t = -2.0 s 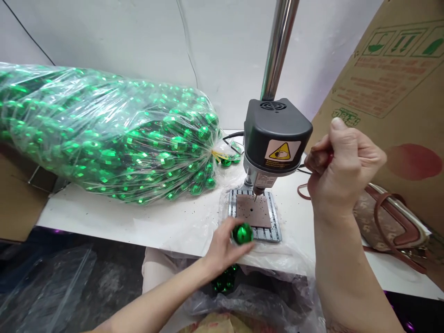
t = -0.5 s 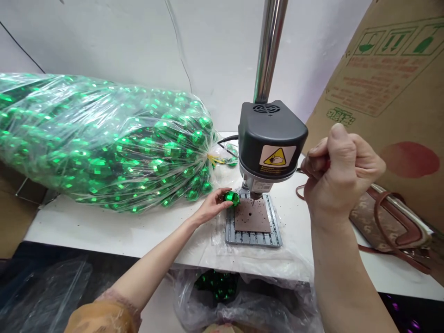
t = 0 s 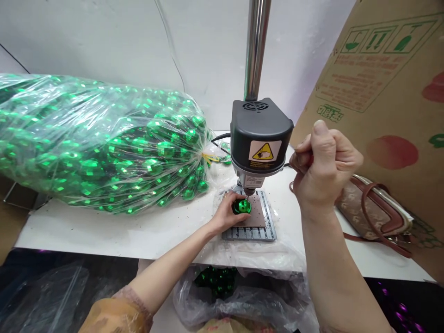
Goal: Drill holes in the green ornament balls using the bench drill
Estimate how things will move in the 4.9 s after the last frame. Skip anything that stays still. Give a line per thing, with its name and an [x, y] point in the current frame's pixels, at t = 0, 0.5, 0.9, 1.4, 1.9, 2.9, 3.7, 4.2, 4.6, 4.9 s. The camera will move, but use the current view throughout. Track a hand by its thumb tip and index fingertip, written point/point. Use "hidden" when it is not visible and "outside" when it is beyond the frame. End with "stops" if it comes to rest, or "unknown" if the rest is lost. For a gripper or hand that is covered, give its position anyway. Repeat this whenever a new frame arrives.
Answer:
drill press feed lever: [298, 161] [298, 161] [298, 164] [293, 179] [291, 182] [296, 166] [295, 159] [297, 165] stops
green ornament ball: [243, 207] [246, 206] [247, 207] [247, 206] [247, 206] [227, 285] hidden hidden hidden hidden
green ornament ball: hidden hidden hidden hidden hidden hidden hidden [230, 198] [242, 202] [244, 204]
left hand: [250, 215]/[244, 199] [253, 213]/[248, 199] [252, 216]/[245, 198] [252, 216]/[246, 198] [253, 216]/[246, 199] [237, 300]/[241, 280] unknown
right hand: [319, 122]/[298, 153] [319, 124]/[299, 153] [318, 129]/[299, 158] [319, 173]/[298, 194] [315, 191]/[295, 205] [317, 129]/[299, 157] [313, 130]/[297, 158] [318, 131]/[300, 158] stops

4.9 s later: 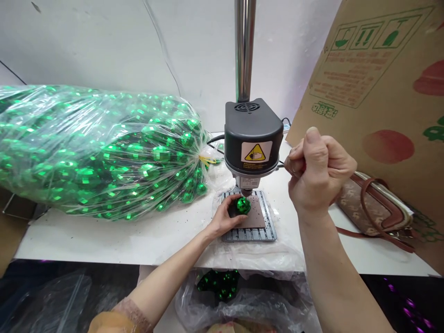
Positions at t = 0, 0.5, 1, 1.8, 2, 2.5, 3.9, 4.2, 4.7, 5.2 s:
drill press feed lever: [291, 165] [291, 166] [289, 177] [286, 182] [290, 161] stops
large plastic bag of green ornaments: [101, 151] [101, 151] [101, 151] [101, 151] [101, 151] [101, 151] [71, 146] [69, 154] stops
green ornament ball: [243, 205] [245, 207] [246, 207] [247, 208] [245, 208] [239, 293] hidden hidden hidden hidden
left hand: [248, 214]/[241, 196] [252, 214]/[244, 200] [253, 214]/[245, 200] [252, 214]/[244, 201] [251, 213]/[243, 200] [242, 311]/[249, 299] [159, 190]/[164, 187] [165, 206]/[171, 201] [216, 185]/[220, 186] [223, 185]/[222, 179]
right hand: [310, 131]/[292, 160] [309, 133]/[291, 162] [310, 168]/[293, 190] [311, 179]/[293, 200] [307, 122]/[292, 153] [302, 116]/[290, 145] [296, 119]/[289, 147] [300, 119]/[290, 148] [298, 120]/[290, 148] [302, 120]/[290, 148]

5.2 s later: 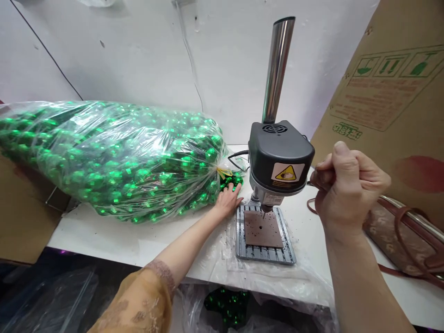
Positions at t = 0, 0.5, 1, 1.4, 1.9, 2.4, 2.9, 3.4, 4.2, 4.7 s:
drill press feed lever: [319, 179] [320, 180] [321, 180] [321, 179] [320, 180] [315, 161] [313, 160] [320, 173] [314, 199] [314, 202]
green ornament ball: hidden [237, 202] [256, 217] [260, 219] [262, 221] [262, 217] [262, 219] [264, 223] stops
left hand: [239, 197]/[238, 190] [233, 195]/[232, 195] [260, 221]/[252, 209] [269, 229]/[258, 211] [271, 230]/[261, 211] [269, 225]/[259, 209] [268, 225]/[261, 209] [271, 233]/[262, 215] stops
right hand: [336, 144]/[321, 169] [338, 145]/[323, 169] [338, 145]/[322, 170] [340, 144]/[322, 170] [336, 141]/[321, 170] [315, 118]/[309, 145] [318, 115]/[314, 145] [331, 130]/[319, 160] [352, 201]/[321, 218] [343, 211]/[319, 225]

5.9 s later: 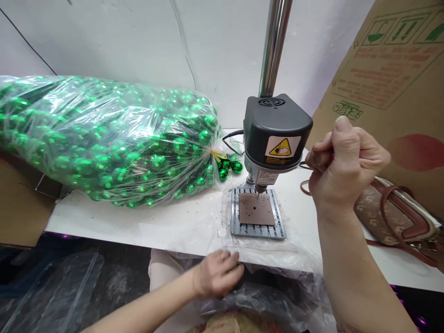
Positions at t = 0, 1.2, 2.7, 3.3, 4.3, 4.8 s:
drill press feed lever: [314, 160] [317, 161] [311, 174] [307, 179] [316, 160] [314, 160]
green ornament ball: [223, 174] [245, 192] [258, 204] [258, 204] [241, 277] hidden
left hand: [235, 267]/[246, 264] [247, 194]/[239, 186] [263, 213]/[255, 197] [263, 212]/[255, 196] [235, 288]/[251, 282] [237, 184]/[242, 184]
right hand: [339, 121]/[318, 150] [344, 118]/[318, 151] [341, 165]/[312, 185] [336, 185]/[310, 199] [337, 120]/[318, 149] [338, 121]/[318, 150]

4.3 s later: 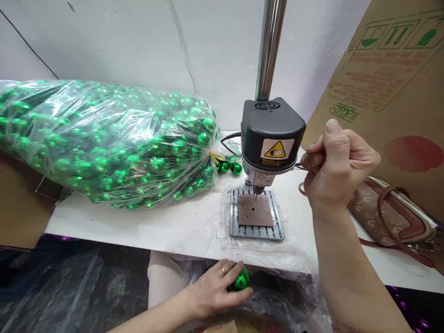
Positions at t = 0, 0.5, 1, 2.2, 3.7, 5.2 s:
drill press feed lever: [309, 162] [307, 162] [309, 161] [310, 169] [304, 176] [309, 164]
green ornament ball: [236, 169] [236, 169] [237, 171] [257, 204] [256, 204] hidden
left hand: [234, 290]/[250, 284] [235, 186]/[240, 186] [242, 178]/[237, 171] [260, 214]/[254, 197] [259, 213]/[253, 197] unknown
right hand: [328, 123]/[312, 152] [329, 125]/[312, 152] [330, 125]/[311, 152] [332, 143]/[310, 169] [333, 167]/[309, 188] [330, 133]/[311, 158]

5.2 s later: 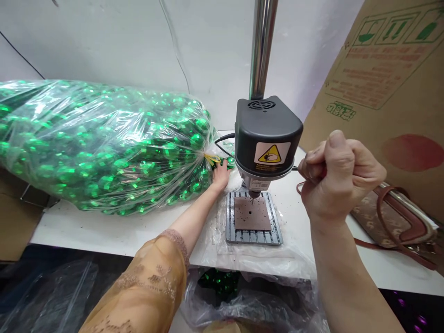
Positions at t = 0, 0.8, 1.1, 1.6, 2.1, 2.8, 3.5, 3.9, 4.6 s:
drill press feed lever: [307, 170] [309, 171] [309, 172] [309, 172] [303, 184] [301, 188] [309, 170] stops
green ornament ball: hidden [246, 200] [250, 204] [252, 208] [251, 209] [252, 209] [250, 209] [234, 284] hidden
right hand: [331, 136]/[310, 163] [339, 135]/[310, 166] [338, 137]/[312, 166] [337, 142]/[311, 171] [334, 177]/[308, 197] [330, 201]/[302, 211] [336, 132]/[313, 165] [330, 128]/[312, 158] [334, 128]/[310, 158]

